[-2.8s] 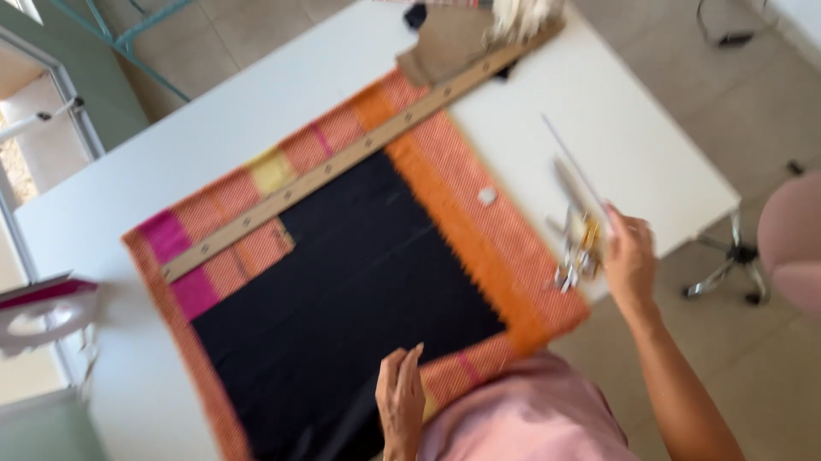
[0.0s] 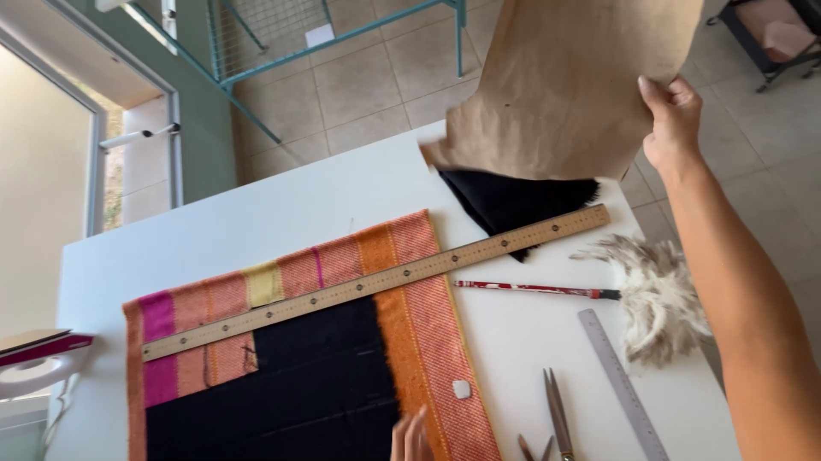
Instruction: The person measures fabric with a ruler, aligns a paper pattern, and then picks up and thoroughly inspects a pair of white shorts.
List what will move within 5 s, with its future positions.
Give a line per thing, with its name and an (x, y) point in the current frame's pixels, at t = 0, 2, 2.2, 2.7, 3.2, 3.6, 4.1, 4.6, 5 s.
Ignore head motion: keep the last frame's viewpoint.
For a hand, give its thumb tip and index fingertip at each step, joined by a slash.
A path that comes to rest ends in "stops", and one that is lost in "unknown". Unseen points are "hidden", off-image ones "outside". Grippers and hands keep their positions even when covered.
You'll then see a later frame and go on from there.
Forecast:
larger brown paper pattern: (577, 79) outside outside outside outside outside outside outside outside
left hand: (419, 427)/(426, 410) outside outside outside outside outside outside outside outside/(229, 459)
right hand: (642, 78)/(644, 70) (514, 452)/(517, 432) (394, 436)/(410, 414) (377, 424)/(394, 402) (383, 437)/(399, 408) outside/(389, 442) outside/(384, 440) outside/(383, 440) outside/(379, 440)

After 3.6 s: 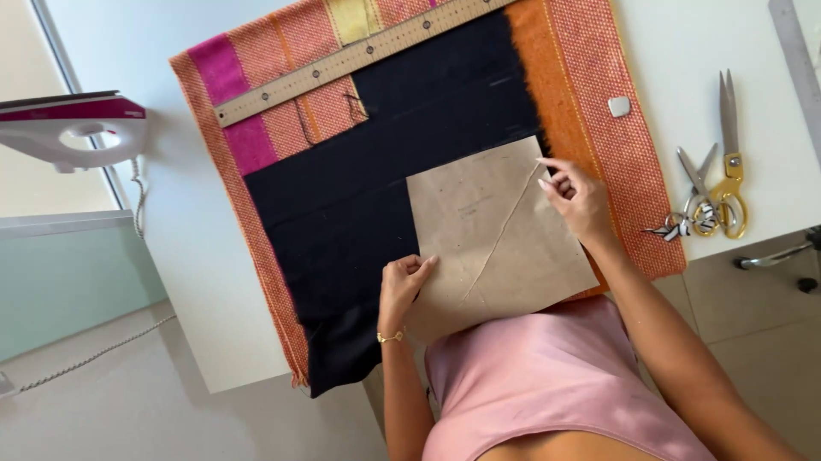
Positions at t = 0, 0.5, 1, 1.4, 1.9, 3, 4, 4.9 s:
left hand: (432, 264)/(429, 280) (439, 273)/(431, 282) (384, 232)/(358, 204) (386, 228)/(365, 200) (390, 233)/(366, 201) (391, 233)/(368, 204) (389, 232)/(366, 202) (386, 228)/(381, 239)
right hand: (543, 182)/(546, 159) (545, 185)/(539, 159) (545, 186)/(539, 158) (540, 185)/(538, 156) (554, 169)/(548, 152) (571, 158)/(561, 154) stops

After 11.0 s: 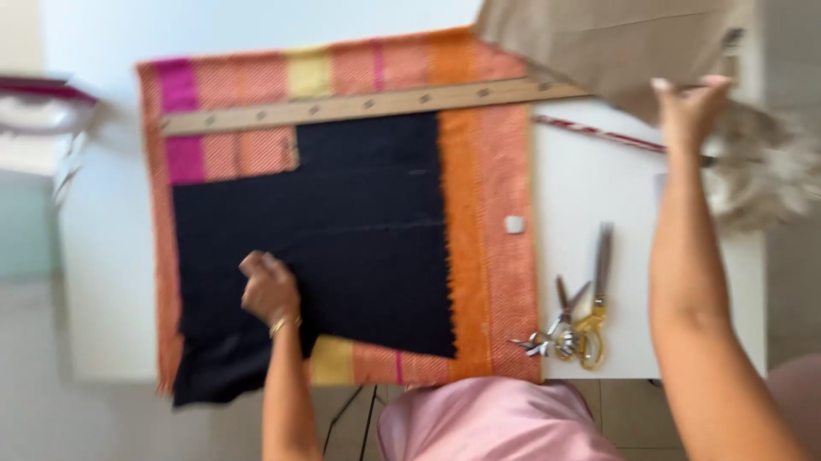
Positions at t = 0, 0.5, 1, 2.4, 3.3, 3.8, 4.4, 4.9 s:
left hand: (266, 260)/(259, 260) (276, 274)/(273, 275) (309, 288)/(304, 269) (296, 347)/(281, 327) (297, 344)/(286, 327) stops

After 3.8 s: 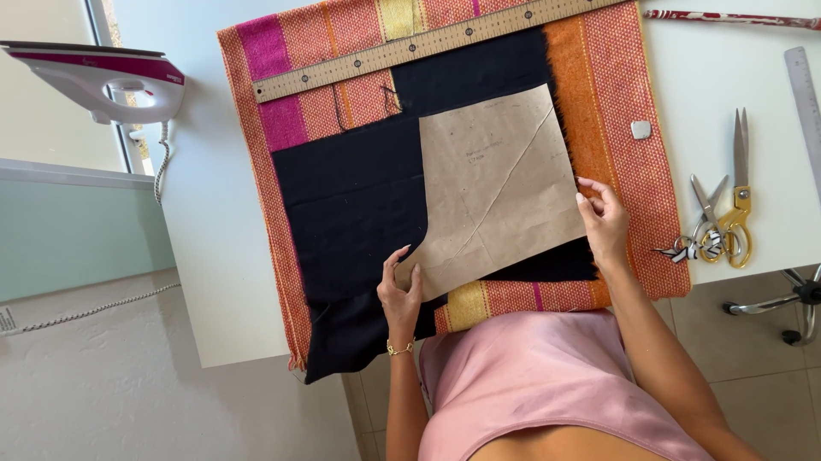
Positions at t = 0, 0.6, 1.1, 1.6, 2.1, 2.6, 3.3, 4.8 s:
left hand: (416, 268)/(405, 251) (417, 268)/(406, 251) (416, 269)/(406, 252) (408, 220)/(392, 199) (438, 146)/(416, 122) (439, 147)/(417, 124) (371, 164)/(352, 149) (337, 259)/(324, 249)
right hand: (583, 198)/(582, 183) (583, 199)/(582, 184) (582, 199)/(582, 183) (581, 196)/(581, 181) (580, 197)/(581, 182) (584, 196)/(585, 180) (622, 147)/(608, 164) (620, 190)/(629, 175)

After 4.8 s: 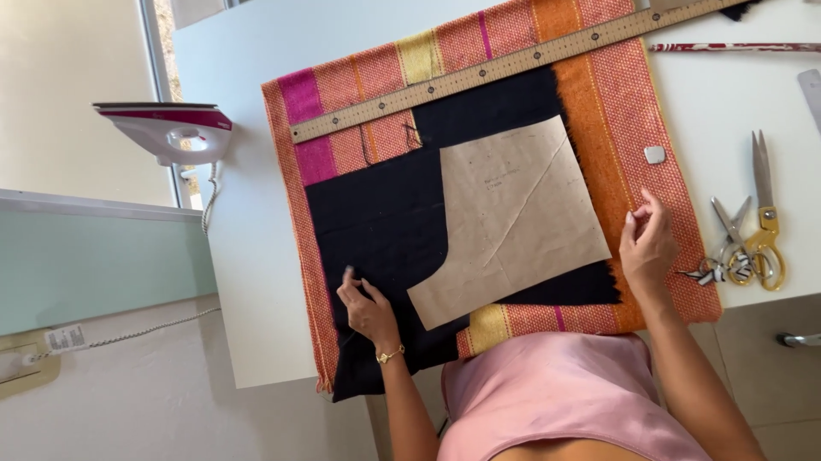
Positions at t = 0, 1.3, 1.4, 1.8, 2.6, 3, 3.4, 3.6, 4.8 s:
left hand: (361, 282)/(350, 272) (366, 284)/(360, 261) (366, 299)/(359, 281) (461, 443)/(444, 437) outside outside outside outside outside
right hand: (635, 214)/(642, 198) (640, 211)/(635, 195) (640, 213)/(631, 194) (548, 239)/(534, 229) (493, 435)/(486, 438) outside outside outside outside

